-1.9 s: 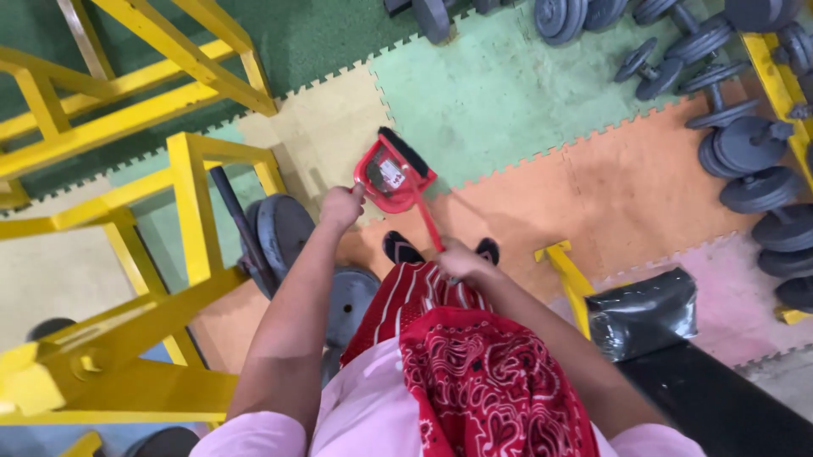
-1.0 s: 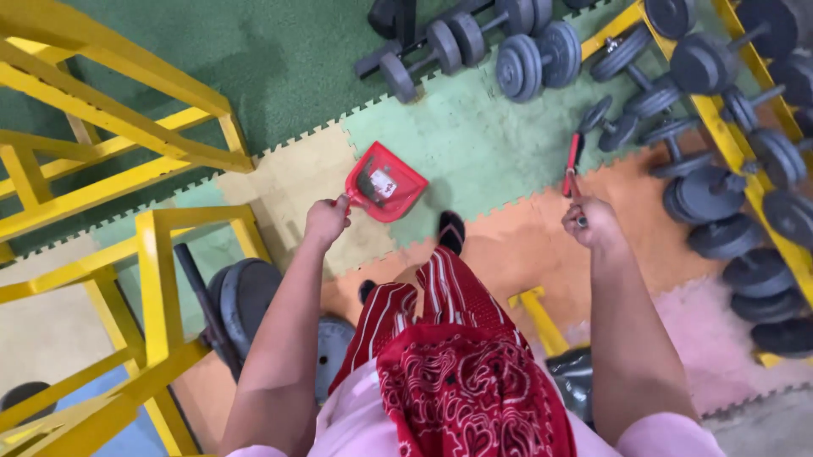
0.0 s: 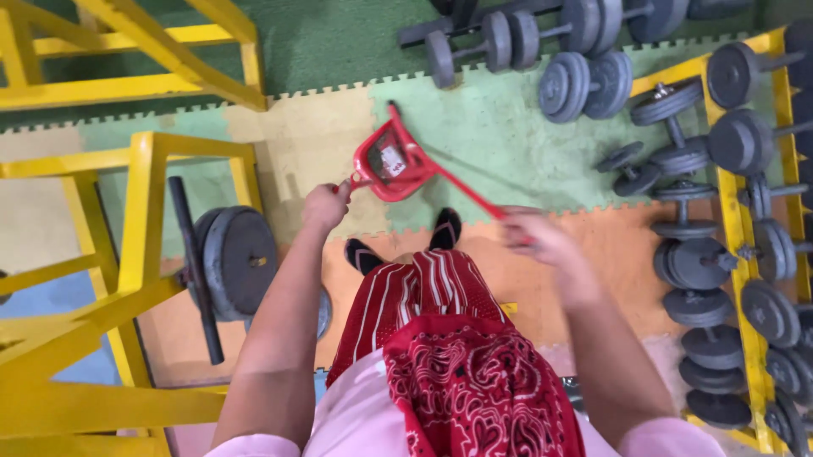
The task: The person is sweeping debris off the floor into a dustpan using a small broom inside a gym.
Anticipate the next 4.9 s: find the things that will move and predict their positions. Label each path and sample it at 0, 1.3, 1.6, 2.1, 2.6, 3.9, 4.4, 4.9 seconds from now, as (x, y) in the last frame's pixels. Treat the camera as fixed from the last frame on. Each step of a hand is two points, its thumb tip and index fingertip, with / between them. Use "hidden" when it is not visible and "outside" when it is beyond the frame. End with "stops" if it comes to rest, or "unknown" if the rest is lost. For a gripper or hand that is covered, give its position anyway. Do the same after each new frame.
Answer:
red long-handled dustpan: (389, 164) (293, 184) (285, 160) (292, 149) (281, 190) (268, 250) (269, 259) (271, 269)
small red broom with black bristles: (448, 176) (336, 167) (357, 108) (350, 116) (314, 104) (292, 234) (290, 174) (302, 263)
left hand: (347, 182)/(346, 204) (256, 204)/(268, 223) (264, 188)/(278, 206) (259, 199)/(277, 216) (258, 243)/(280, 254) (256, 280)/(280, 288) (257, 280)/(280, 288) (262, 284)/(284, 296)
right hand: (507, 219)/(499, 211) (402, 227)/(394, 204) (386, 163)/(384, 159) (430, 120)/(412, 112) (357, 157)/(360, 152) (358, 243)/(349, 230) (346, 215)/(338, 202) (368, 281)/(360, 268)

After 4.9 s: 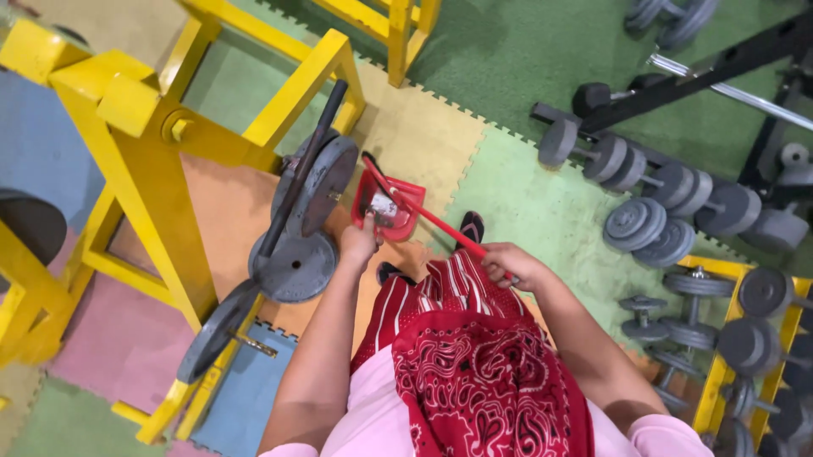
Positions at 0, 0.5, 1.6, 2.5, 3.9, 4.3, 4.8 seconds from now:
red long-handled dustpan: (386, 207) (445, 156) (505, 20) outside outside outside outside
small red broom with black bristles: (429, 217) (543, 158) (603, 26) (570, 13) (574, 6) outside outside
left hand: (371, 214)/(378, 236) (417, 165)/(409, 188) (478, 4)/(460, 28) outside outside outside outside
right hand: (485, 265)/(472, 252) (567, 215)/(570, 214) (609, 94)/(608, 88) (557, 66)/(555, 69) (537, 58)/(538, 57) (521, 51)/(516, 53) (643, 12)/(642, 13)

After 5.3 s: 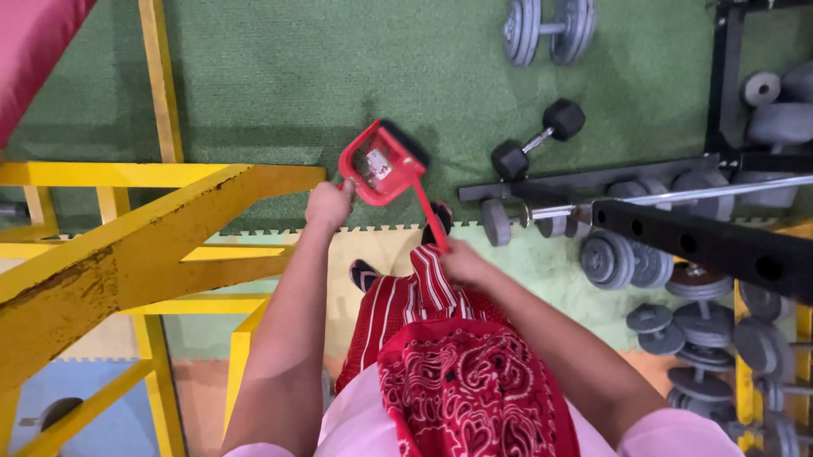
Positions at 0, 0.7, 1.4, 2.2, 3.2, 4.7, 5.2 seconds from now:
red long-handled dustpan: (379, 165) (369, 165) (342, 124) (339, 33) (329, 59) (277, 18) (280, 23)
small red broom with black bristles: (419, 190) (439, 147) (380, 104) outside outside outside outside
left hand: (352, 180)/(348, 205) (344, 188)/(340, 213) (301, 157)/(308, 182) (310, 59)/(319, 93) (306, 76)/(307, 105) (272, 61)/(297, 85) (274, 52)/(299, 76)
right hand: (439, 260)/(431, 246) (443, 229)/(440, 229) (419, 182)/(416, 191) (515, 2)/(520, 10) (489, 69)/(495, 72) outside outside

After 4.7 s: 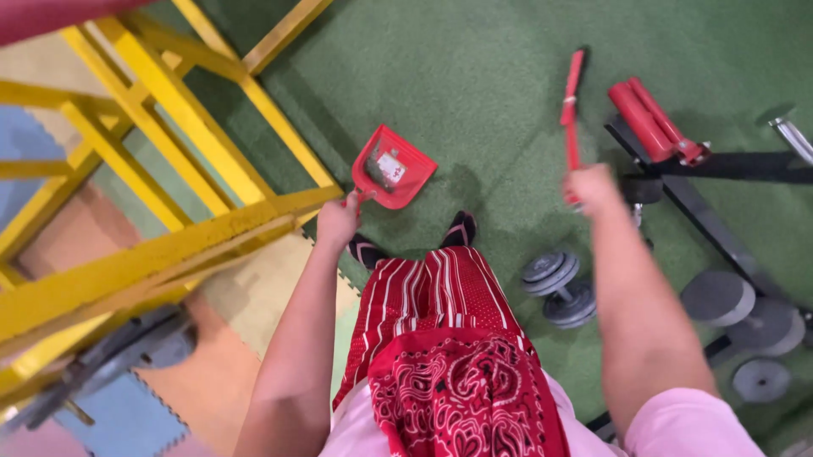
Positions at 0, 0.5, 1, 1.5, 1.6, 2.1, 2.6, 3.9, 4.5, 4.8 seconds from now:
red long-handled dustpan: (391, 169) (389, 173) (391, 175) (397, 175) (407, 167) (498, 134) (501, 140) (552, 139) (563, 132) (557, 130)
small red broom with black bristles: (570, 126) (448, 185) (538, 127) (451, 195) (485, 196) (613, 230) (502, 205) (655, 173) (633, 178) (620, 157)
left hand: (356, 194)/(357, 215) (364, 189)/(365, 212) (364, 194)/(364, 216) (365, 180)/(363, 204) (375, 174)/(369, 199) (457, 145)/(432, 162) (482, 127)/(454, 141) (501, 123)/(478, 146) (529, 126)/(507, 148) (527, 130)/(508, 153)
right hand: (569, 178)/(569, 178) (502, 241)/(495, 230) (538, 185)/(538, 186) (507, 245)/(502, 245) (548, 257)/(536, 245) (579, 279)/(578, 284) (482, 288)/(489, 274) (616, 245)/(620, 238) (654, 264)/(646, 248) (595, 226)/(590, 226)

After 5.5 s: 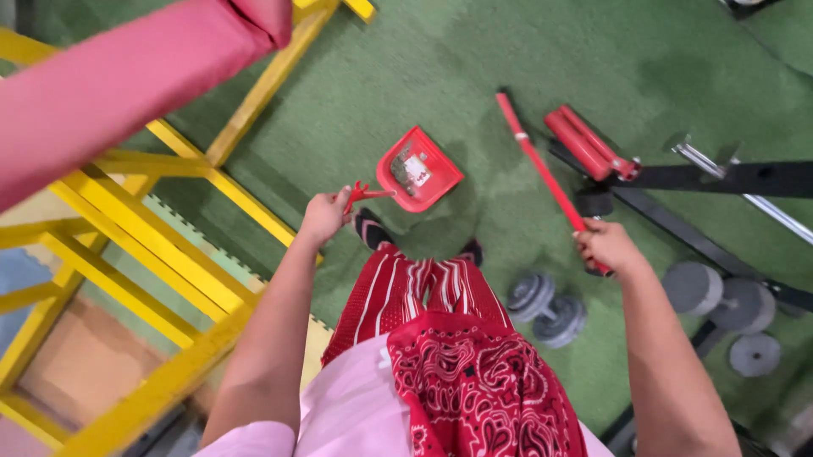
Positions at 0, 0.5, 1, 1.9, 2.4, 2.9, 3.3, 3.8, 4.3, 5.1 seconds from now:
red long-handled dustpan: (417, 171) (322, 131) (317, 128) (354, 105) (485, 42) (522, 30) (523, 30) (522, 33) (505, 10) outside
small red broom with black bristles: (544, 171) (400, 147) (413, 124) (412, 114) (638, 46) (542, 80) (636, 26) (549, 68) (663, 4) (490, 6)
left hand: (349, 187)/(348, 214) (288, 145)/(291, 171) (282, 140)/(287, 167) (302, 122)/(302, 152) (424, 67)/(418, 99) (490, 45)/(478, 76) (476, 44)/(466, 75) (480, 43)/(469, 75) (440, 5)/(432, 42) outside
right hand: (577, 234)/(572, 224) (394, 224)/(401, 219) (450, 188)/(454, 175) (453, 170)/(446, 168) (644, 110)/(637, 114) (554, 147)/(551, 146) (667, 107)/(659, 100) (576, 130)/(566, 123) (667, 79)/(659, 83) (522, 60)/(513, 63)

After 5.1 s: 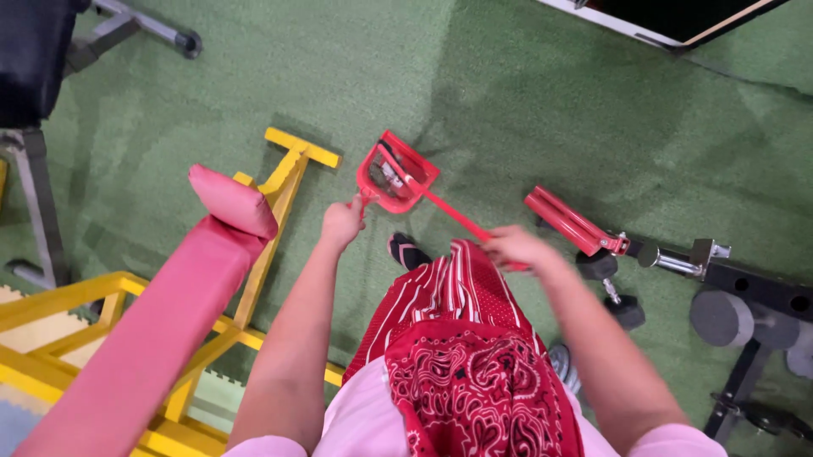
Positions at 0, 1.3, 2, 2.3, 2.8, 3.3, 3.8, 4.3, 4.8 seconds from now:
red long-handled dustpan: (394, 175) (468, 126) (469, 129) (466, 128) (477, 125) (529, 94) (552, 84) (508, 64) (429, 48)
small red broom with black bristles: (442, 204) (560, 88) (568, 106) (569, 69) (557, 128) (753, 121) (568, 125) (651, 87) (459, 86)
left hand: (360, 195)/(360, 220) (431, 156)/(435, 181) (436, 151)/(440, 177) (435, 151)/(440, 176) (435, 143)/(436, 171) (482, 109)/(469, 137) (514, 93)/(497, 121) (432, 77)/(428, 107) (397, 60)/(394, 92)
right hand: (485, 248)/(478, 243) (628, 136)/(613, 128) (644, 143)/(625, 128) (589, 128)/(589, 129) (643, 157)/(622, 148) (758, 163)/(756, 169) (566, 187)/(562, 190) (674, 156)/(666, 151) (473, 141)/(472, 144)

